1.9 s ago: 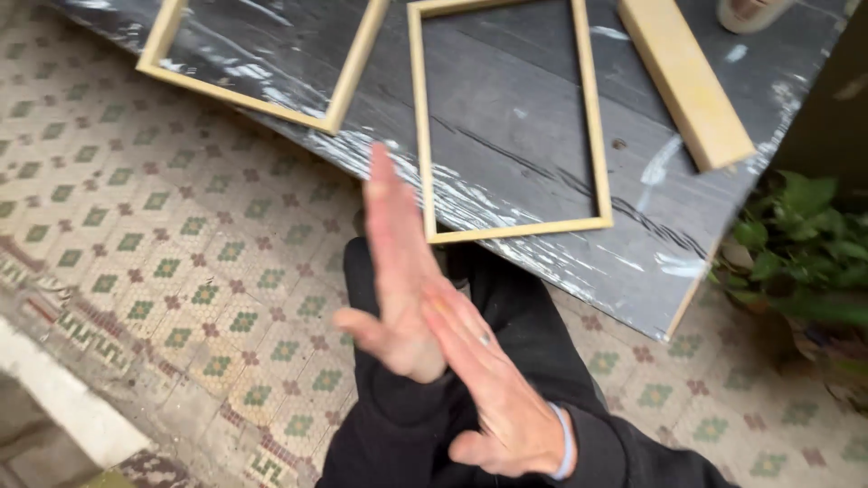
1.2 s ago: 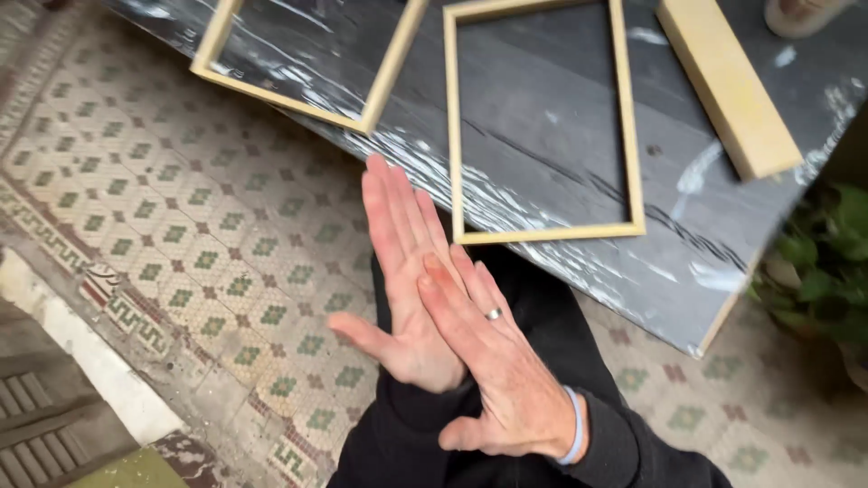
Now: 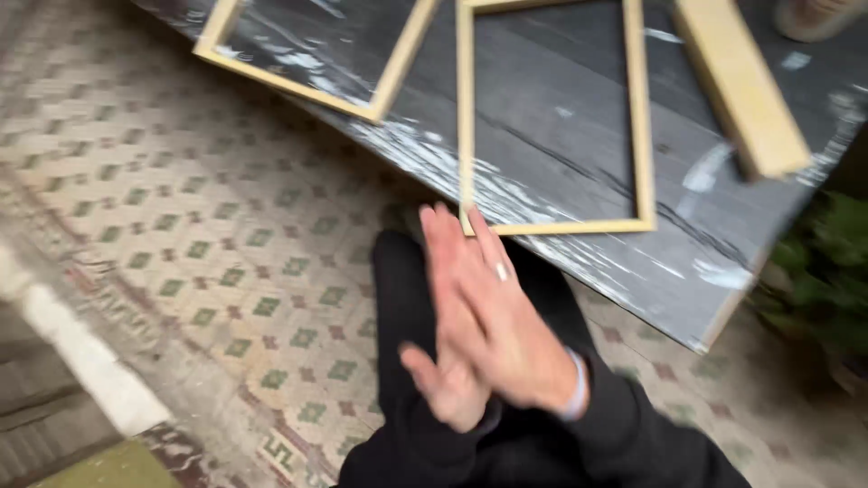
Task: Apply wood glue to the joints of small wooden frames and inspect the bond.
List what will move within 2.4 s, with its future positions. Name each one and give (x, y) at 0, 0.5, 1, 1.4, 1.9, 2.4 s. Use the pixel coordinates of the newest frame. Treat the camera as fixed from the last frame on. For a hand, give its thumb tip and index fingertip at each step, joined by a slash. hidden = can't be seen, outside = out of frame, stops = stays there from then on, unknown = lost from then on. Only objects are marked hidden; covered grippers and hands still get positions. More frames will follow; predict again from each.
larger rectangular wooden frame: (556, 114) (556, 114) (556, 114) (533, 129) (399, 255) (376, 327)
white wood glue bottle: (816, 16) (816, 16) (816, 16) outside (781, 108) (746, 199)
left hand: (310, 337)/(384, 212) (446, 391)/(539, 268) (573, 26)/(556, 22) (567, 5)/outside (475, 263)/(501, 217) (448, 338)/(457, 312)
right hand: (420, 410)/(423, 272) (573, 225)/(561, 171) outside outside outside/(822, 50) (855, 251)/(762, 160)

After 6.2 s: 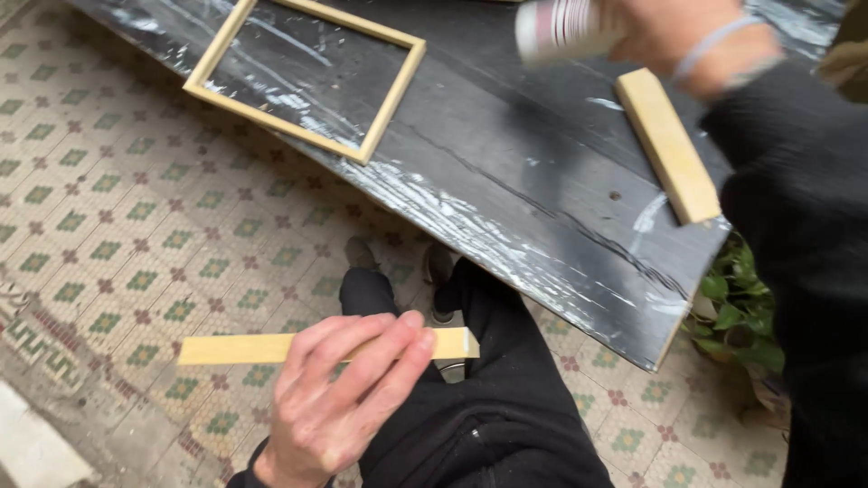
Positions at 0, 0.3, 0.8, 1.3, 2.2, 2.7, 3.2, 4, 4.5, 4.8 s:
larger rectangular wooden frame: (332, 350) (334, 347) (359, 331) (389, 337) (362, 339) (358, 344) (360, 341) stops
white wood glue bottle: (580, 27) (577, 56) (536, 85) stops
left hand: (414, 363)/(423, 330) (409, 360)/(418, 328) (398, 321)/(405, 304) (429, 334)/(434, 321) (427, 351)/(433, 334) (426, 356)/(432, 334) (429, 356)/(435, 334) (437, 361)/(446, 342) stops
right hand: (615, 59)/(605, 27) (589, 47)/(598, 30) (514, 122)/(472, 99) (519, 368)/(461, 329) (493, 446)/(483, 330) (490, 447)/(479, 338) (553, 457)/(517, 334) (625, 453)/(525, 366) (522, 442)/(504, 347) (558, 424)/(505, 335)

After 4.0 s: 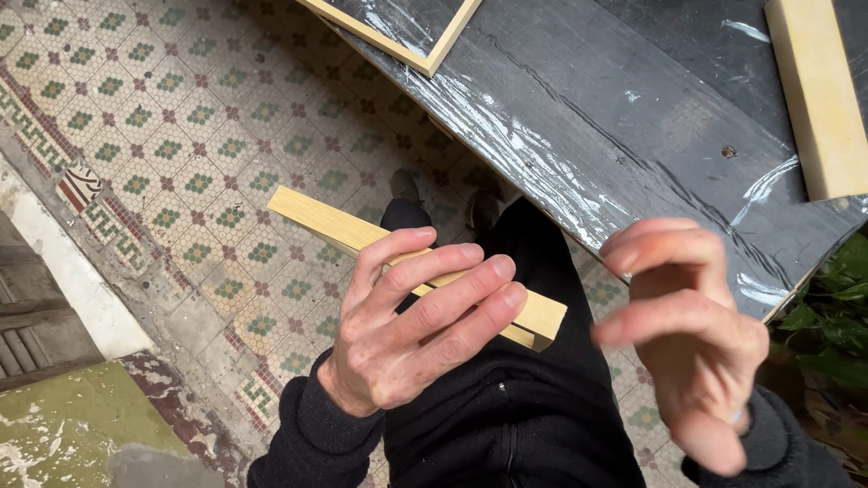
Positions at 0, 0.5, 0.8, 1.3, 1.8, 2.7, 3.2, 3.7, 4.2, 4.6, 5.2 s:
larger rectangular wooden frame: (420, 271) (422, 270) (422, 272) (424, 269) (428, 269) (447, 291) (455, 302) (444, 290) (389, 268) (364, 284) (254, 258)
left hand: (498, 312)/(517, 292) (500, 311)/(522, 290) (499, 315)/(518, 292) (497, 316)/(517, 293) (499, 322)/(521, 298) (495, 316)/(515, 294) (491, 318)/(508, 293) (488, 309)/(503, 288) (442, 294)/(456, 270) (249, 279)/(283, 217) (474, 298)/(467, 275)
right hand: (736, 466)/(609, 337) (586, 419)/(580, 310) (651, 413)/(586, 298) (659, 418)/(583, 335) (631, 434)/(650, 289) outside/(669, 413) outside/(643, 437) outside/(649, 392) (472, 301)/(561, 192) (459, 278)/(540, 206) (596, 458)/(660, 313)

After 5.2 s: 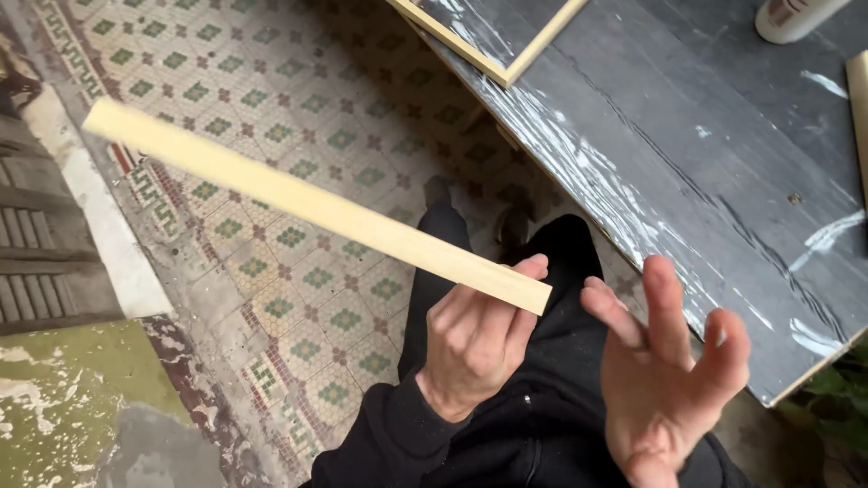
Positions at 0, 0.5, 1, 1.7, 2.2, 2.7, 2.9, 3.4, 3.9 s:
larger rectangular wooden frame: (332, 214) (337, 271) (323, 269) (332, 267) (340, 260) (341, 263) (341, 263) (397, 245) (396, 250)
left hand: (533, 287)/(531, 263) (537, 289)/(538, 257) (536, 287)/(544, 255) (552, 293)/(561, 255) (561, 303)/(564, 267) (557, 306)/(562, 272) (556, 305)/(561, 270) (575, 319)/(580, 295) (568, 311)/(565, 286)
right hand: (650, 451)/(734, 318) outside/(680, 324) (766, 421)/(702, 244) (700, 432)/(701, 279) (643, 443)/(591, 275) (598, 432)/(588, 288) (689, 442)/(621, 295) (794, 357)/(590, 298) (738, 436)/(577, 294)

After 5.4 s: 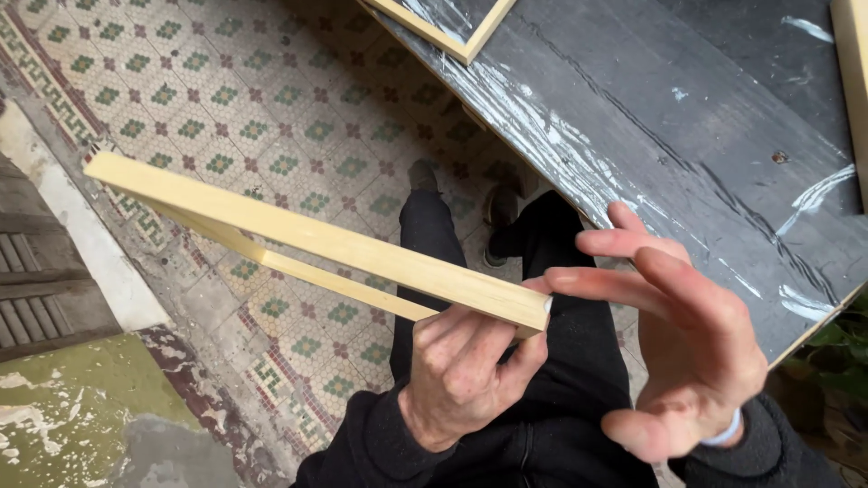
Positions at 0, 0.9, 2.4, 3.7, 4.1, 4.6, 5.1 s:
larger rectangular wooden frame: (332, 260) (337, 259) (310, 274) (359, 269) (381, 262) (276, 319) (311, 295)
left hand: (537, 312)/(536, 286) (535, 312)/(537, 286) (302, 232)/(314, 176) (513, 288)/(501, 254) (487, 291)/(494, 248) (475, 270)/(451, 243) (482, 278)/(464, 247)
right hand: (610, 426)/(658, 247) (688, 441)/(671, 280) (546, 330)/(564, 264) (564, 447)/(592, 296) (597, 429)/(629, 272) (593, 440)/(597, 283) (566, 431)/(566, 276)

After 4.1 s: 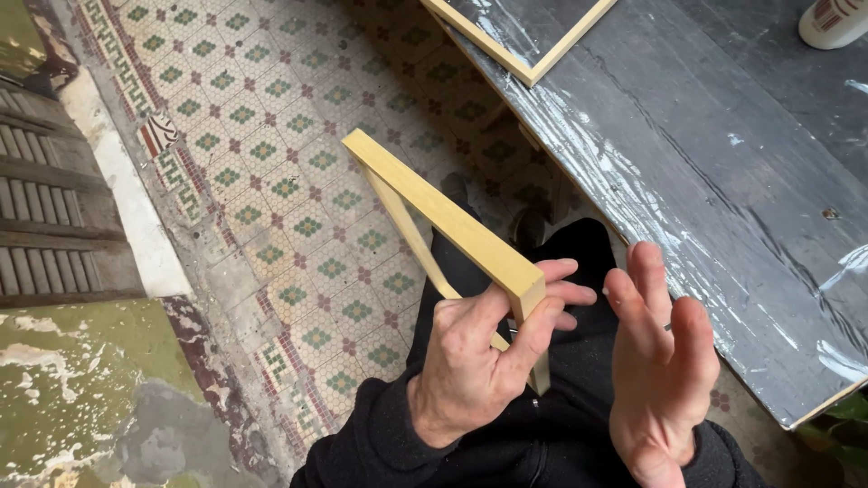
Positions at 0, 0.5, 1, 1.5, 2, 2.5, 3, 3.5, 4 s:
larger rectangular wooden frame: (450, 258) (345, 296) (379, 279) (385, 274) (391, 274) (412, 271) (416, 269) stops
left hand: (551, 300)/(562, 261) (539, 279)/(524, 249) (543, 288)/(535, 254) (547, 297)/(541, 257) (548, 292)/(545, 256) (561, 304)/(557, 279) (564, 319)/(567, 280) (577, 312)/(578, 273) (565, 311)/(570, 275)
right hand: (647, 451)/(699, 302) (639, 462)/(661, 309) (614, 448)/(627, 298) (596, 461)/(617, 315) outside/(630, 363) (666, 463)/(638, 277) outside/(658, 313) outside/(701, 338) outside/(660, 334)

